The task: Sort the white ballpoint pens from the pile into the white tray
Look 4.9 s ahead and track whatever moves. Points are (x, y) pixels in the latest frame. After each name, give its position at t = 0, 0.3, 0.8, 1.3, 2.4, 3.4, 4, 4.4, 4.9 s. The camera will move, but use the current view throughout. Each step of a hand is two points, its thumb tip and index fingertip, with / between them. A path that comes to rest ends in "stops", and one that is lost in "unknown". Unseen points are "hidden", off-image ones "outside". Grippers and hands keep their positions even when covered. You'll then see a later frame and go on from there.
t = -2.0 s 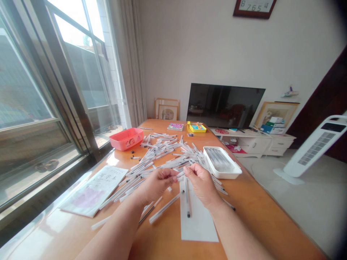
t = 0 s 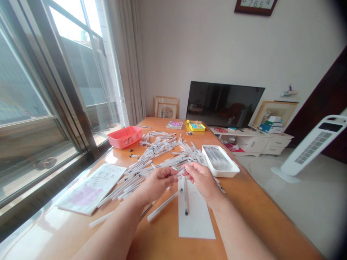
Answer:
white ballpoint pen: (181, 173) (181, 173) (182, 174) (184, 172) (181, 172) (192, 168) (194, 165) (194, 165) (186, 164)
left hand: (180, 179)/(180, 180) (183, 178)/(182, 179) (182, 179)/(177, 182) (181, 176)/(179, 186) (181, 175)/(180, 180) (179, 181)/(181, 183) (176, 178)/(178, 181) (174, 184)/(177, 185) (168, 161)/(167, 158)
right hand: (187, 164)/(185, 170) (186, 165)/(187, 172) (188, 164)/(189, 173) (192, 162)/(190, 170) (188, 163)/(185, 166) (205, 157)/(203, 163) (211, 156)/(207, 161) (210, 157)/(207, 161) (198, 161)/(199, 163)

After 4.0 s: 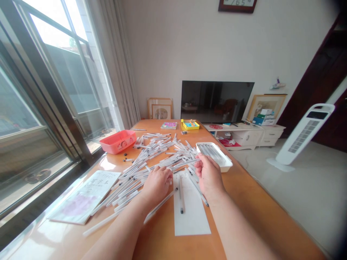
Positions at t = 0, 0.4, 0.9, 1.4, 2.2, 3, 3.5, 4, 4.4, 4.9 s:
white ballpoint pen: (185, 163) (185, 163) (176, 163) (174, 166) (168, 172) (164, 169) (162, 164) (160, 162) (191, 157) (179, 172)
left hand: (169, 178)/(172, 181) (168, 184)/(171, 185) (159, 162)/(159, 159) (158, 164)/(157, 160) (157, 161)/(157, 161) (152, 159)/(154, 156) (147, 157)/(146, 156) (144, 156)/(146, 153) (146, 156)/(147, 155) (174, 179)/(174, 179)
right hand: (201, 153)/(198, 158) (200, 154)/(198, 159) (188, 159)/(189, 161) (181, 164)/(182, 165) (169, 177)/(166, 172) (169, 172)/(168, 168) (179, 166)/(176, 173) (176, 166)/(175, 171) (204, 153)/(203, 156) (190, 167)/(190, 167)

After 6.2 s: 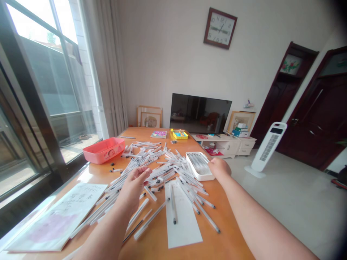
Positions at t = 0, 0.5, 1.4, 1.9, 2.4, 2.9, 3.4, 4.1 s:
left hand: (151, 168)/(150, 170) (148, 167)/(147, 169) (144, 171)/(143, 171) (131, 171)/(130, 169) (137, 173)/(134, 171) (142, 180)/(146, 175) (149, 189)/(154, 190) (152, 188)/(155, 187)
right hand: (210, 164)/(210, 165) (211, 162)/(210, 164) (166, 190)/(164, 191) (154, 199)/(159, 200) (158, 196)/(160, 200) (165, 189)/(163, 190) (174, 183)/(170, 181) (171, 184)/(169, 184)

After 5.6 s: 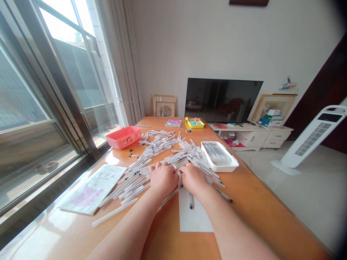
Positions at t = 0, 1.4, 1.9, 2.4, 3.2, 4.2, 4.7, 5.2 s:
thin black ink refill: hidden hidden (213, 146) (223, 152) (218, 154) (205, 160) (192, 164) (189, 159)
white pen barrel: hidden hidden hidden hidden (171, 158) (162, 156) (159, 158) (170, 168)
left hand: (173, 174)/(174, 177) (169, 162)/(169, 167) (158, 156)/(159, 158) (172, 159)/(172, 158) (171, 163)/(172, 159) (174, 157)/(170, 158) (159, 152)/(161, 152) (180, 169)/(183, 161)
right hand: (185, 174)/(180, 173) (183, 167)/(179, 167) (221, 144)/(212, 144) (235, 147)/(232, 148) (228, 147)/(224, 149) (216, 147)/(213, 150) (205, 148)/(203, 149) (207, 147)/(205, 145)

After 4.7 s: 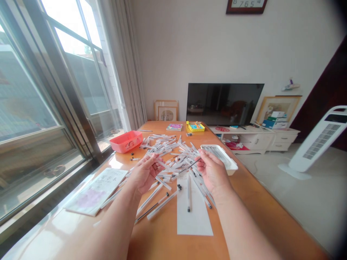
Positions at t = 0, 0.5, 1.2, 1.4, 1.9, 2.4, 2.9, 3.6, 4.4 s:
thin black ink refill: (189, 167) (185, 162) (180, 167) hidden hidden hidden hidden hidden hidden
white pen barrel: (157, 161) (168, 171) (170, 171) (171, 169) (164, 167) (163, 167) (163, 168) (169, 170) (170, 168)
left hand: (157, 155)/(159, 155) (176, 172)/(180, 164) (177, 173)/(180, 172) (177, 171)/(175, 175) (170, 166)/(168, 170) (169, 166)/(166, 169) (169, 167)/(168, 170) (173, 169)/(172, 173) (173, 170)/(173, 174)
right hand: (200, 151)/(199, 152) (202, 151)/(200, 148) (191, 155)/(185, 155) (181, 163)/(176, 158) (185, 172)/(181, 173) (179, 183)/(182, 185) (179, 174)/(180, 174) (179, 164)/(180, 164) (177, 166)/(178, 165)

